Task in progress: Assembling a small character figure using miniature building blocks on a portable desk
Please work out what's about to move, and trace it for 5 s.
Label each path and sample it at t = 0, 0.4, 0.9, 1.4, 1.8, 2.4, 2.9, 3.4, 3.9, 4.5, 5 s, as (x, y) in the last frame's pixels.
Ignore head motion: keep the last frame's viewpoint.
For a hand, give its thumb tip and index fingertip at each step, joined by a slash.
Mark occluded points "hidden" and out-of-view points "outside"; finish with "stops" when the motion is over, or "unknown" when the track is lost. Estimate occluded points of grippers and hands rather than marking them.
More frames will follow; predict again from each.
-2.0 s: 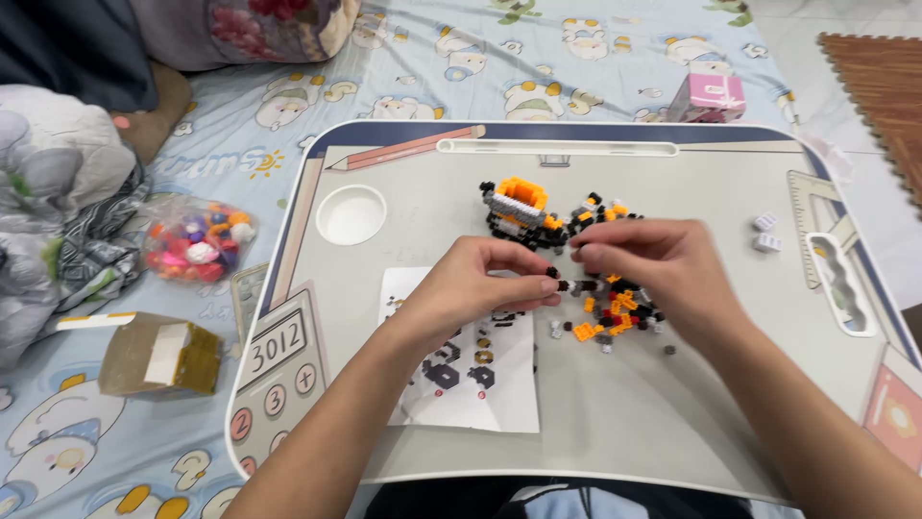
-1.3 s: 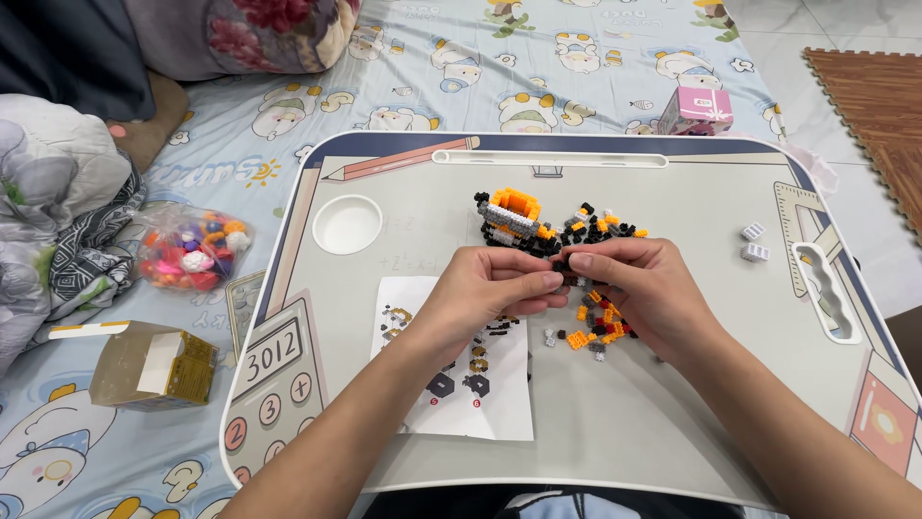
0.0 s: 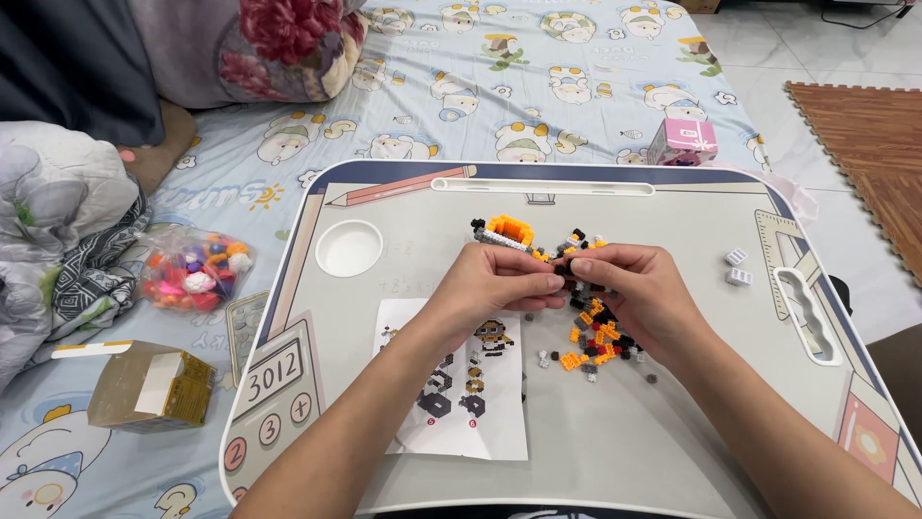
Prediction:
black and grey brick strip: (566, 280) (566, 280) (565, 282) (567, 285) (560, 274) (555, 273) (539, 270) (539, 272) (552, 280) (566, 296) (561, 317)
tiny black brick: hidden hidden hidden hidden hidden hidden hidden hidden (584, 265) (579, 256) (574, 287)
left hand: (561, 284)/(563, 277) (561, 286)/(564, 277) (562, 291)/(562, 279) (564, 291)/(565, 279) (538, 270)/(536, 263) (542, 266)/(538, 259) (526, 254)/(520, 255) (528, 258)/(521, 261) (548, 280)/(545, 269) (554, 293)/(551, 283) (555, 316)/(553, 307)
right hand: (569, 267)/(563, 254) (571, 268)/(566, 254) (567, 270)/(565, 254) (565, 271)/(563, 254) (557, 296)/(554, 257) (560, 304)/(557, 280) (556, 378)/(550, 372) (544, 358)/(537, 355) (597, 268)/(586, 254) (591, 254)/(587, 249) (586, 291)/(581, 275)

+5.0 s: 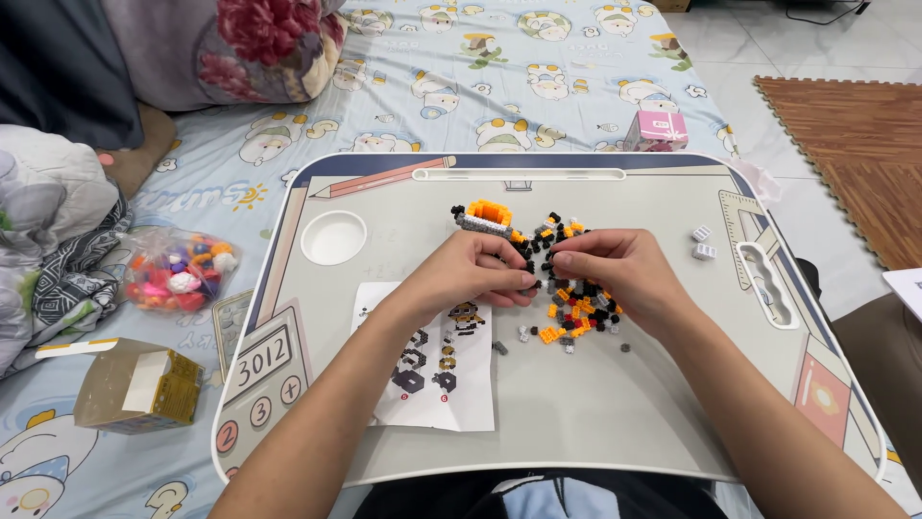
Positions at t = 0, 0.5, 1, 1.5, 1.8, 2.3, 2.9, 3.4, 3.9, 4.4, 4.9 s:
black and grey brick strip: (537, 284) (543, 276) (545, 277) (546, 278) (546, 278) (546, 277) (537, 256) (544, 263) (522, 248) (514, 236) (514, 248)
left hand: (532, 283)/(530, 276) (534, 284)/(532, 282) (540, 281)/(537, 284) (541, 283)/(538, 283) (542, 283)/(539, 284) (541, 283)/(539, 281) (534, 267)/(531, 258) (529, 252)/(526, 247) (507, 235)/(506, 230) (500, 220)/(496, 219) (502, 232)/(501, 233)
right hand: (561, 262)/(557, 249) (551, 261)/(543, 252) (545, 260)/(536, 255) (552, 261)/(545, 256) (553, 261)/(546, 257) (546, 260)/(543, 252) (551, 256)/(541, 245) (537, 277)/(542, 244) (557, 272)/(553, 266) (480, 359)/(487, 341) (538, 257)/(538, 239)

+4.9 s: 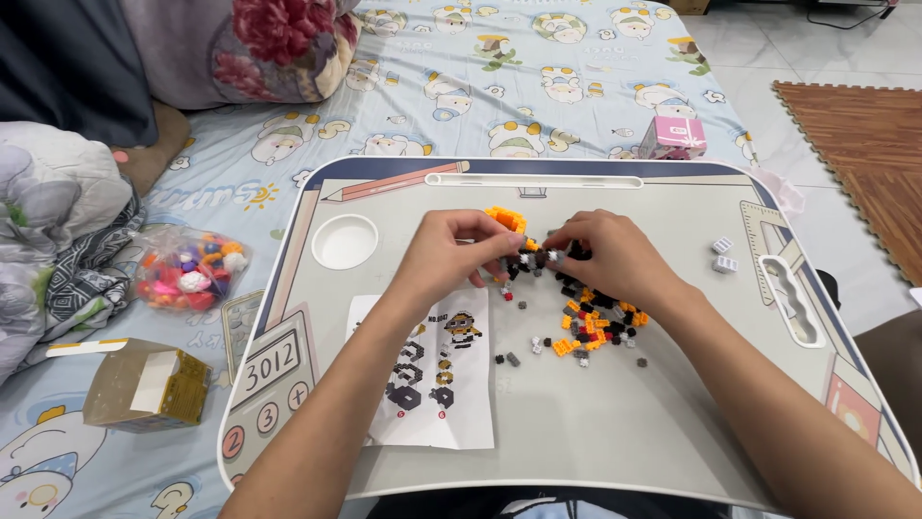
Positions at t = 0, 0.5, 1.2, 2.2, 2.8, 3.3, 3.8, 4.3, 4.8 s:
black and grey brick strip: (529, 259) (521, 255) (510, 249) (541, 287) (546, 302) (550, 309) stops
partly built orange and grey block figure: (504, 222) (504, 222) (499, 221) (488, 208) stops
tiny black brick: hidden hidden (578, 228) (569, 256) (558, 279) (549, 289) stops
left hand: (516, 243)/(515, 243) (507, 234)/(507, 237) (508, 230)/(508, 240) (533, 276)/(525, 279) (540, 305)/(541, 305) (547, 315)/(543, 317) stops
right hand: (552, 268)/(552, 249) (551, 278)/(552, 272) (585, 235)/(583, 222) (580, 263)/(571, 246) (566, 280)/(555, 276) (561, 287)/(551, 285) stops

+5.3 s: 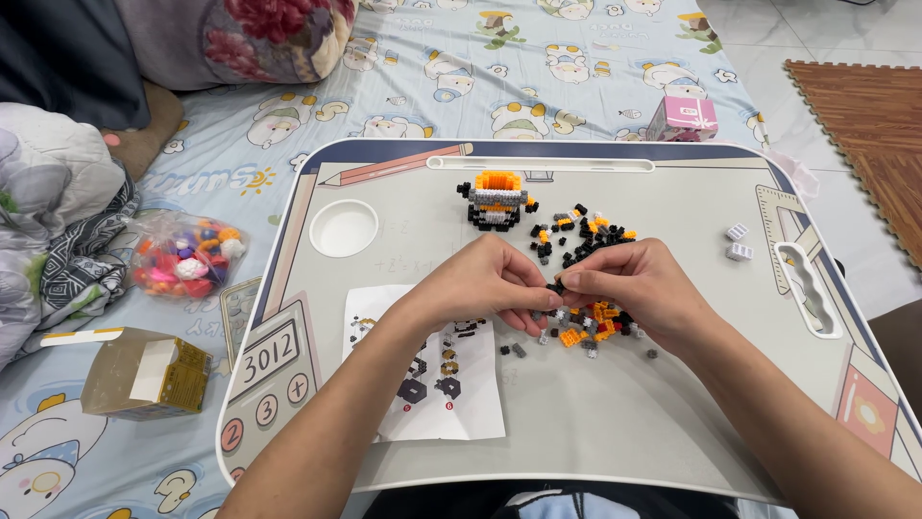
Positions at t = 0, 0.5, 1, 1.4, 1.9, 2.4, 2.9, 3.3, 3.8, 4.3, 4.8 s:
black and grey brick strip: (560, 307) (561, 307) (557, 270) (555, 274) (554, 272) (511, 260) (527, 283) (530, 285) (537, 287) (541, 280) (551, 286)
tiny black brick: hidden hidden hidden hidden hidden hidden hidden (553, 226) (571, 260) (569, 251) (552, 259)
left hand: (558, 310)/(555, 314) (557, 310)/(557, 313) (548, 260)/(544, 255) (545, 261)/(543, 253) (544, 255)/(544, 247) (502, 243)/(502, 240) (516, 260)/(524, 250) (525, 269)/(529, 251) (530, 268)/(542, 257) (538, 268)/(549, 245) (547, 277)/(553, 239)
right hand: (568, 283)/(561, 279) (570, 284)/(562, 277) (572, 289)/(564, 277) (573, 293)/(566, 284) (571, 292)/(562, 271) (567, 249)/(561, 240) (559, 246)/(558, 237) (565, 231)/(559, 225) (587, 272)/(574, 254) (578, 252)/(569, 242) (566, 259)/(556, 255)

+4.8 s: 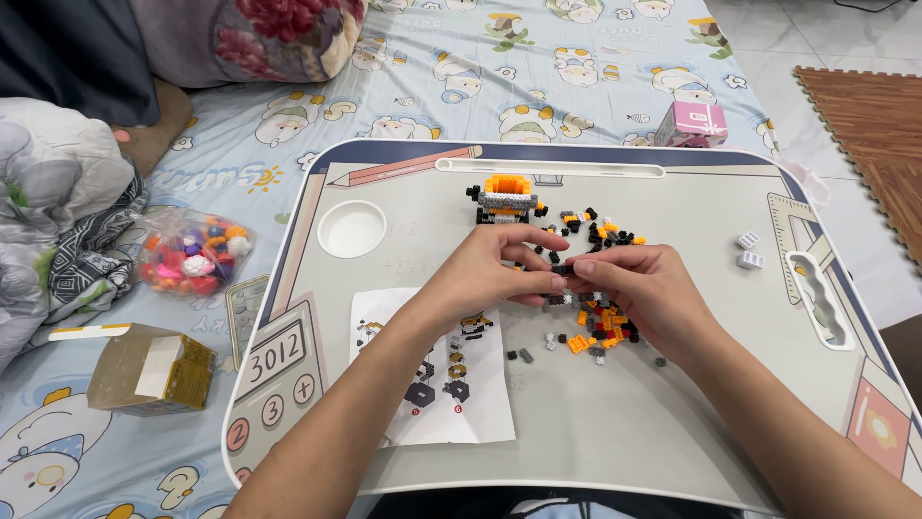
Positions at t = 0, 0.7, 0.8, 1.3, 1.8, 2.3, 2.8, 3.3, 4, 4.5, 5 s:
black and grey brick strip: (565, 297) (564, 303) (564, 304) (567, 301) (541, 291) (541, 287) (545, 292) (547, 302) stops
tiny black brick: hidden hidden hidden hidden hidden (550, 256) (578, 255) (575, 257) (562, 262) stops
left hand: (561, 288)/(567, 249) (562, 296)/(569, 257) (563, 296)/(569, 257) (566, 295)/(571, 259) (538, 273)/(535, 261) (536, 268)/(535, 258) (545, 268)/(553, 253) (551, 279)/(557, 267) (547, 278)/(547, 250) stops
right hand: (579, 270)/(569, 265) (581, 273)/(573, 268) (581, 274)/(575, 269) (582, 274)/(576, 265) (588, 250)/(584, 239) (562, 264)/(561, 251) (583, 264)/(578, 245) (584, 261)/(580, 244) (572, 259)/(563, 255) stops

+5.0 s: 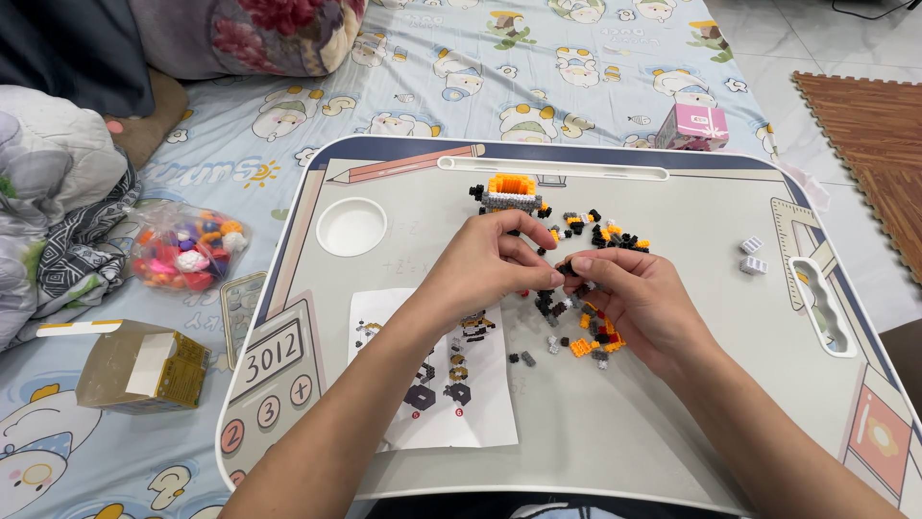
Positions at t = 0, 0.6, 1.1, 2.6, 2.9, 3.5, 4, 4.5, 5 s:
black and grey brick strip: (550, 301) (550, 303) (542, 312) (538, 327) (540, 324) (540, 322) (545, 317) (549, 310) (551, 304)
tiny black brick: hidden hidden hidden hidden hidden (560, 239) (592, 261) (576, 265) (564, 266)
left hand: (552, 284)/(556, 251) (553, 284)/(557, 253) (543, 299)/(550, 261) (547, 308)/(549, 298) (543, 311)/(547, 295) (544, 307)/(547, 292) (553, 301)/(548, 287) (559, 290)/(558, 278) (560, 289)/(560, 268)
right hand: (572, 263)/(565, 259) (573, 264)/(566, 260) (567, 288)/(561, 256) (626, 219)/(620, 214) (582, 233)/(580, 218) (567, 239)/(566, 233) (599, 267)/(604, 260) (584, 271)/(578, 256) (578, 267)/(567, 260)

